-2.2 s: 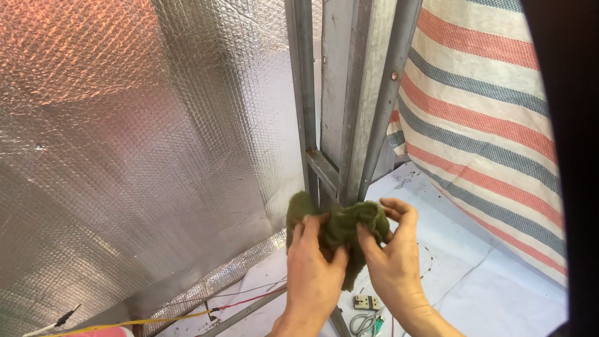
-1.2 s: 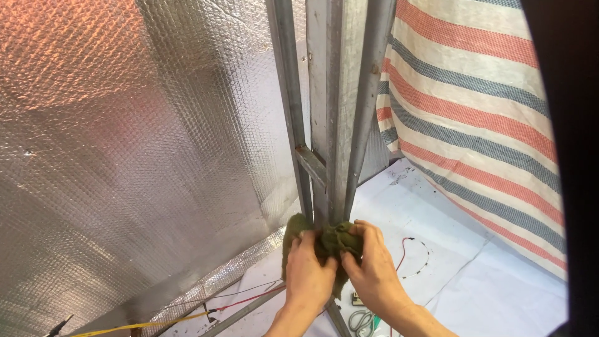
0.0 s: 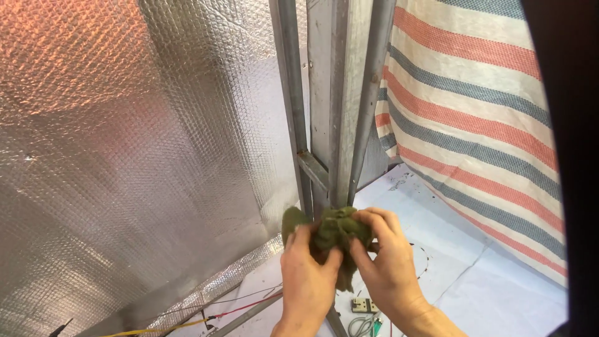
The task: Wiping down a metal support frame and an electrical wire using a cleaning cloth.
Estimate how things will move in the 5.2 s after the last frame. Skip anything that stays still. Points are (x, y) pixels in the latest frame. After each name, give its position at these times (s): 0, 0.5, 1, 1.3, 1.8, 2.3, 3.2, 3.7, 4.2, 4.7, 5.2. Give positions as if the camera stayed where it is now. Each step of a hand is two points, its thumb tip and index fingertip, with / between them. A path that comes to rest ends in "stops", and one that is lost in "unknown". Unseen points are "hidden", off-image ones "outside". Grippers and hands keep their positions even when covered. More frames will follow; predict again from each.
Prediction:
green camouflage cloth: (330, 234) (328, 209) (336, 262) (320, 256) (317, 283) (326, 281) (322, 263) (315, 258) (323, 286) (332, 300) (317, 288)
left hand: (335, 248)/(324, 226) (339, 227)/(322, 198) (346, 282)/(326, 236) (338, 273)/(300, 231) (325, 301)/(288, 262) (324, 310)/(299, 271) outside/(297, 314) outside/(291, 321) outside/(296, 318) outside outside
right hand: (355, 241)/(353, 220) (358, 221)/(359, 197) (358, 246)/(334, 249) (344, 255)/(346, 253) (332, 279)/(326, 280) (342, 262)/(338, 272) (332, 244)/(317, 244) (335, 243)/(317, 241) (342, 272)/(326, 273) (346, 282)/(339, 287) (337, 278)/(332, 274)

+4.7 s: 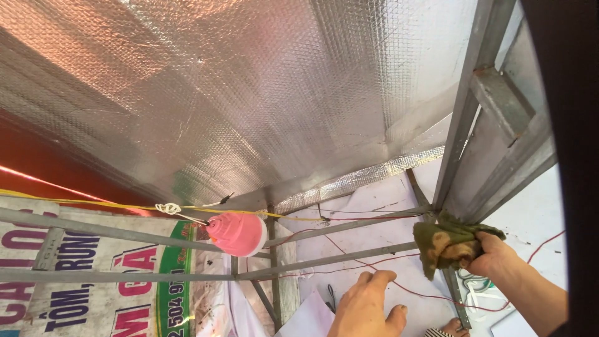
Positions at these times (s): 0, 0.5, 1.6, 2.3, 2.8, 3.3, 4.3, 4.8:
green camouflage cloth: (449, 243) (437, 229) (456, 184) (485, 145) (487, 151) (513, 110) (528, 124) (499, 166)
left hand: (401, 307)/(392, 274) (408, 310)/(401, 279) (415, 270)/(420, 244) (441, 265)/(448, 238) (444, 245)/(451, 219) (453, 239)/(456, 212) (479, 241)/(483, 220) (488, 247)/(488, 228)
right hand: (474, 232)/(464, 234) (466, 228)/(461, 221) (487, 181)/(500, 155) (518, 146)/outside (529, 148)/(588, 95) outside outside (553, 160)/(560, 110)

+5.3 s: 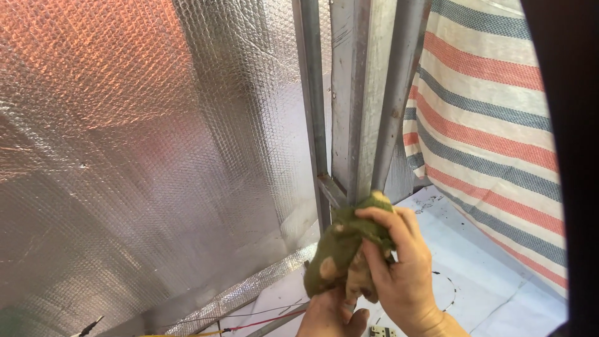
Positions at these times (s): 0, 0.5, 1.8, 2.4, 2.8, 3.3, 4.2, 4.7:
green camouflage cloth: (348, 249) (363, 292) (335, 192) (319, 232) (322, 236) (331, 231) (334, 229) (336, 235)
left hand: (363, 314)/(365, 298) (368, 314)/(366, 299) (333, 195)/(332, 181) (326, 180)/(323, 167) (322, 179)/(314, 163) (332, 196)/(328, 183) (336, 200)/(327, 172) (340, 207)/(330, 182)
right hand: (370, 241)/(361, 217) (370, 298)/(352, 278) (382, 277)/(359, 276) (378, 281)/(360, 276) (379, 288)/(359, 285) (375, 285)/(355, 282) (388, 257)/(366, 253) (385, 259)/(364, 256)

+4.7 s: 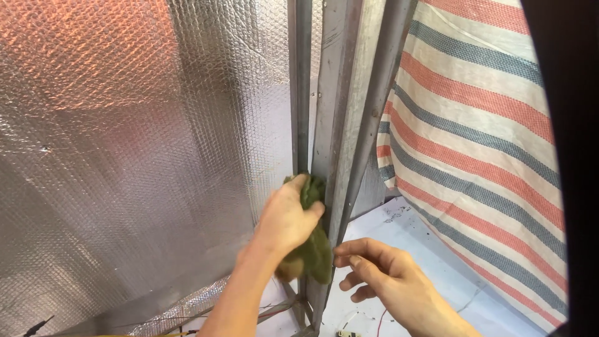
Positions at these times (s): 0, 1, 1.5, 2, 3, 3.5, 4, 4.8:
green camouflage cloth: (311, 234) (288, 312) outside outside outside outside outside outside
left hand: (317, 206)/(308, 183) (271, 301)/(264, 264) outside/(247, 301) outside outside outside outside outside
right hand: (356, 259)/(336, 256) (284, 324)/(284, 279) outside/(246, 318) outside outside outside unknown

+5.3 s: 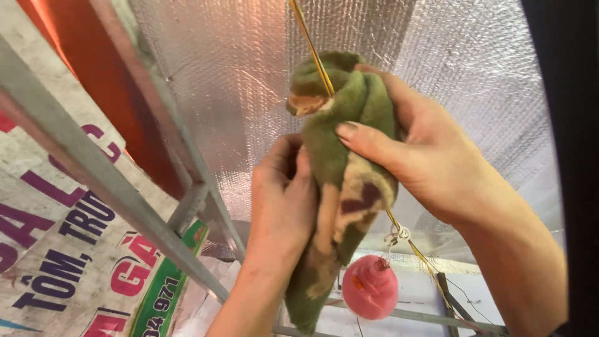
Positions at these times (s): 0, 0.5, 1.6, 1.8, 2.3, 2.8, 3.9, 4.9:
green camouflage cloth: (342, 173) (346, 208) (244, 53) (306, 136) (344, 172) (342, 216) (349, 230) (347, 227)
yellow electrical wire: (328, 89) (336, 106) (338, 144) (303, 73) (314, 67) (336, 128) (344, 142) (348, 138)
left hand: (311, 146)/(324, 148) (335, 131)/(320, 122) (229, 76)/(187, 54) (254, 85)/(228, 68) (323, 88)/(325, 93) (321, 84)/(330, 89) (327, 88)/(327, 95) (329, 76)/(330, 87)
right hand: (344, 131)/(332, 82) (350, 163)/(355, 164) outside/(283, 3) (308, 96)/(303, 91) (335, 140)/(338, 132) (352, 186)/(347, 178) (371, 207)/(365, 190) (372, 202)/(366, 193)

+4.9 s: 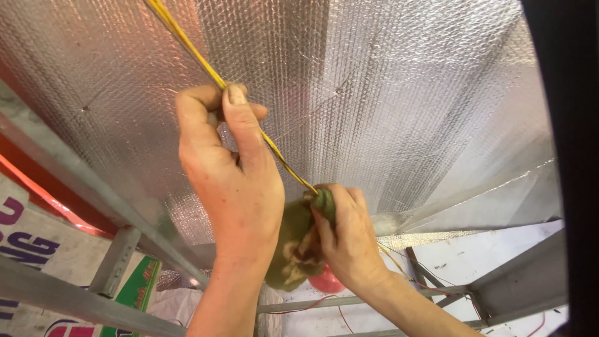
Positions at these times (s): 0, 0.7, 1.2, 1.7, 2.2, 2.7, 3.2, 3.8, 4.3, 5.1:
green camouflage cloth: (299, 239) (299, 231) (289, 180) (298, 198) (312, 259) (301, 246) (310, 254) (299, 225) (314, 226) (306, 244)
yellow electrical wire: (276, 152) (276, 162) (228, 90) (229, 92) (292, 181) (293, 187) (302, 190) (282, 162) (294, 159) (287, 171)
left hand: (228, 95)/(237, 105) (224, 107)/(257, 99) (228, 107)/(264, 106) (232, 103)/(267, 109) (230, 101)/(260, 111) (230, 102)/(257, 112) (234, 101)/(265, 108) (231, 96)/(255, 102) (248, 100)/(272, 110) (231, 103)/(270, 117)
right hand: (320, 208)/(313, 199) (304, 208)/(295, 196) (286, 187)/(290, 185) (290, 204)/(291, 193) (327, 224)/(319, 217) (304, 212)/(295, 196) (319, 216)/(312, 207) (306, 199)/(297, 185) (324, 201)/(318, 193) (321, 212)/(311, 211)

